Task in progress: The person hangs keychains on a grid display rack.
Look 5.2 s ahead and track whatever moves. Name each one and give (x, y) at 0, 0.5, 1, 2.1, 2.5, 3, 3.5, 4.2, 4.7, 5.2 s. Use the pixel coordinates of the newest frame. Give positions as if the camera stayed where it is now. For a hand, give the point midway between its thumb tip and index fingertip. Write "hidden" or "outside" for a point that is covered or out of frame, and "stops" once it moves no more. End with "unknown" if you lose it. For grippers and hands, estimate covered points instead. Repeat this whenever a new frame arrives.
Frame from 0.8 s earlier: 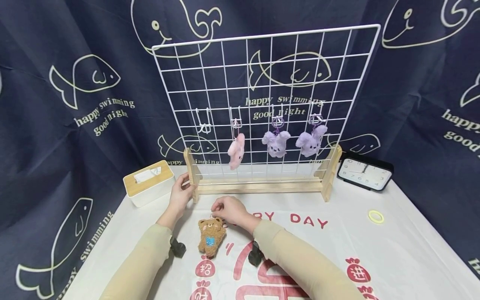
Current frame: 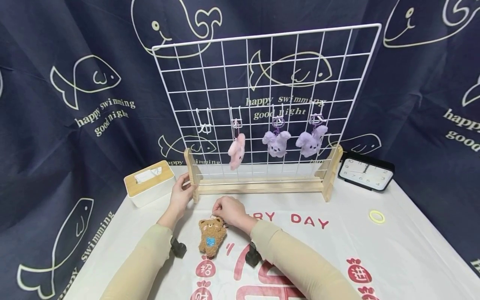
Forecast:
brown plush bear keychain: (211, 236) (212, 235) (212, 235) (213, 223) (211, 201) (209, 188) (205, 178) (204, 164) (205, 157) (203, 156)
right hand: (217, 214) (217, 214) (217, 212) (209, 195) (208, 182) (205, 164) (203, 148) (202, 132) (204, 125) (205, 127)

